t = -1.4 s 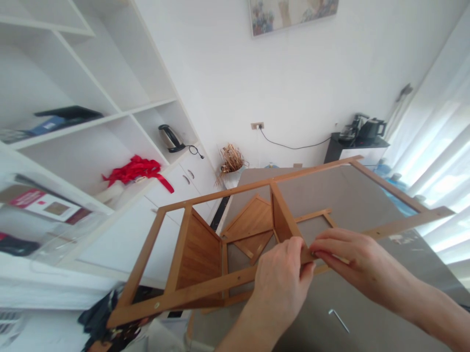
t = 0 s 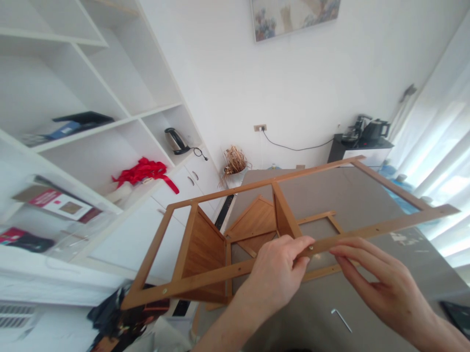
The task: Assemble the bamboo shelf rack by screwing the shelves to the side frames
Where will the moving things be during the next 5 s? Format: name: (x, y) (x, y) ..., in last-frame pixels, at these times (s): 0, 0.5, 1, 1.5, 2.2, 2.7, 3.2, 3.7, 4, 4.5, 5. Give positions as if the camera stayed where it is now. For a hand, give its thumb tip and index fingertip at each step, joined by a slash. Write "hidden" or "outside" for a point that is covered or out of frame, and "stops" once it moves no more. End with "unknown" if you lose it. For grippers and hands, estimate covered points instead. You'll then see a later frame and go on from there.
bamboo shelf rack: (283, 221) (286, 221) (288, 220) (289, 220) (291, 219) (293, 220) (294, 220) (293, 221) (294, 220) (292, 219) (285, 219)
silver hex key: (342, 319) (342, 319) (342, 319) (342, 319) (342, 319) (342, 319) (342, 319) (342, 319) (342, 319) (340, 299) (348, 303)
right hand: (336, 263)/(325, 253) (313, 263)/(312, 264) (315, 260)/(315, 270) (315, 260)/(314, 269) (315, 259)/(313, 265) (316, 259)/(313, 266) (316, 258)/(314, 264) (316, 259)/(315, 268) (332, 263)/(323, 258) (344, 307)/(340, 308) (350, 305)/(343, 308)

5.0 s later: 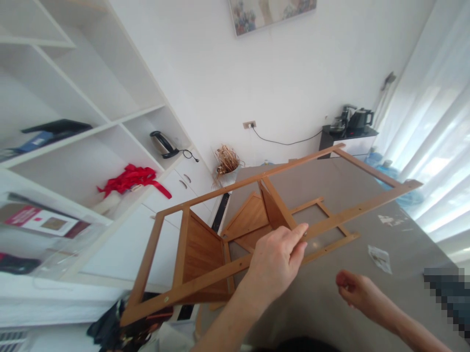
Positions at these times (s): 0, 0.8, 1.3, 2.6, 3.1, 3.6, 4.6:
silver hex key: (342, 286) (311, 234) (309, 233) (308, 234) (317, 251) (311, 247) (295, 227)
left hand: (303, 245)/(308, 227) (300, 247)/(306, 240) (300, 246)/(304, 242) (299, 245)/(305, 242) (299, 246)/(300, 235) (315, 257)/(297, 259) (288, 223)/(297, 230)
right hand: (343, 288)/(337, 291) (309, 234)/(312, 240) (306, 233)/(314, 241) (306, 235)/(316, 244) (300, 232)/(309, 244) (300, 233)/(304, 243) (307, 228)/(319, 245)

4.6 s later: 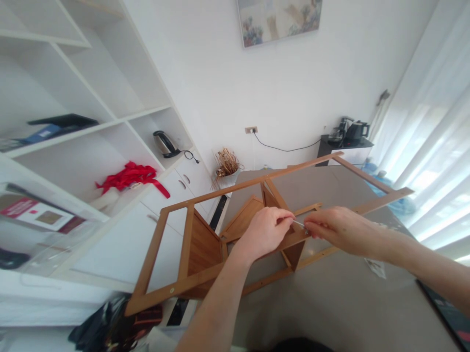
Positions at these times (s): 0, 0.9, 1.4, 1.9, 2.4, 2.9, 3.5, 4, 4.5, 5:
silver hex key: (298, 223) (297, 218) (306, 228) (318, 248) (306, 240) (298, 225) (298, 220) (307, 228) (323, 249) (309, 244)
left hand: (292, 218)/(300, 226) (295, 218)/(303, 210) (291, 230)/(296, 236) (332, 260)/(315, 265) (305, 247)/(305, 259) (290, 221)/(290, 230) (296, 219)/(297, 221) (297, 231)/(300, 238) (318, 246)/(308, 256) (309, 249)/(308, 258)
right hand: (310, 224)/(321, 240) (310, 230)/(309, 233) (311, 227)/(314, 237) (303, 232)/(307, 238) (301, 228)/(308, 237) (308, 224)/(299, 221) (312, 232)/(300, 239) (313, 229)/(317, 236) (309, 233)/(310, 243) (304, 232)/(310, 241)

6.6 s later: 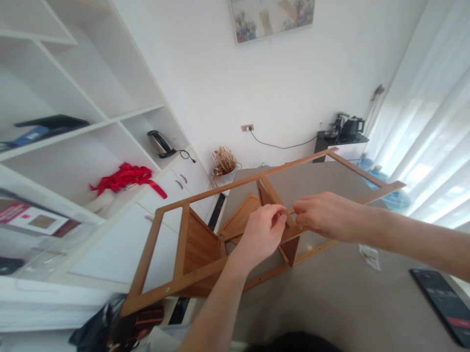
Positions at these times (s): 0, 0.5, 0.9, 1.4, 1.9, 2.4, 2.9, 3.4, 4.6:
silver hex key: (293, 214) (308, 241) (297, 232) (291, 218) (292, 212) (300, 225) (309, 242) (293, 228) (300, 226)
left hand: (284, 216)/(290, 214) (317, 250)/(306, 259) (295, 237)/(293, 251) (287, 217)/(289, 223) (284, 215)/(289, 207) (285, 227)/(290, 234) (319, 254)/(307, 255) (283, 228)/(285, 237) (288, 225)/(290, 232)
right hand: (307, 223)/(308, 230) (301, 228)/(305, 234) (296, 222)/(302, 228) (302, 224)/(296, 231) (304, 227)/(299, 233) (304, 225)/(307, 234) (302, 228)/(308, 236) (299, 221)/(306, 230) (304, 223)/(308, 233)

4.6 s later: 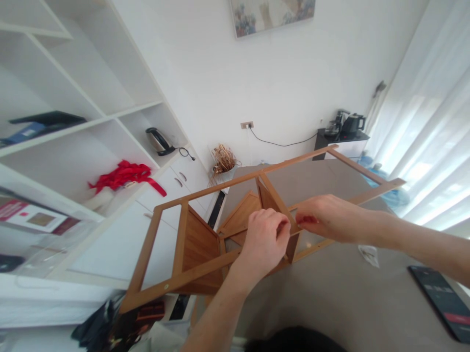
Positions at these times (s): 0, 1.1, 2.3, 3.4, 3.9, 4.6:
silver hex key: (300, 224) (292, 229) (278, 215) (297, 223) (298, 221) (299, 218)
left hand: (287, 223)/(290, 230) (283, 231)/(284, 242) (276, 215)/(277, 231) (292, 236)/(285, 244) (290, 233)/(280, 245) (290, 232)/(277, 244)
right hand: (304, 221)/(307, 231) (300, 221)/(314, 229) (285, 224)/(282, 224) (302, 229)/(281, 225) (305, 225)/(284, 218) (303, 226)/(295, 216)

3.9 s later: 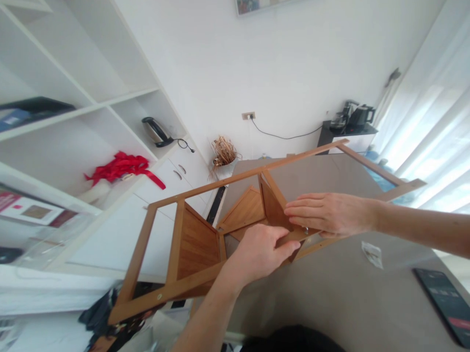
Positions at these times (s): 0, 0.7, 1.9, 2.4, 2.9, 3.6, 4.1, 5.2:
bamboo shelf rack: (276, 210) (278, 208) (276, 211) (274, 212) (272, 214) (282, 215) (285, 216) (286, 216)
silver hex key: (306, 228) (307, 224) (308, 228) (307, 229) (316, 233) (313, 236) hidden (340, 290)
left hand: (298, 243)/(285, 254) (298, 241)/(283, 253) (299, 242)/(283, 255) (299, 242)/(284, 254) (298, 244)/(285, 254) (304, 248)/(286, 255) (307, 249)/(287, 254) (315, 247)/(293, 253)
right hand: (314, 232)/(290, 224) (312, 234)/(303, 221) (311, 232)/(317, 231) (310, 231)/(316, 234) (309, 234)/(307, 236) (317, 234)/(325, 244) (319, 234)/(318, 239) (347, 289)/(341, 293)

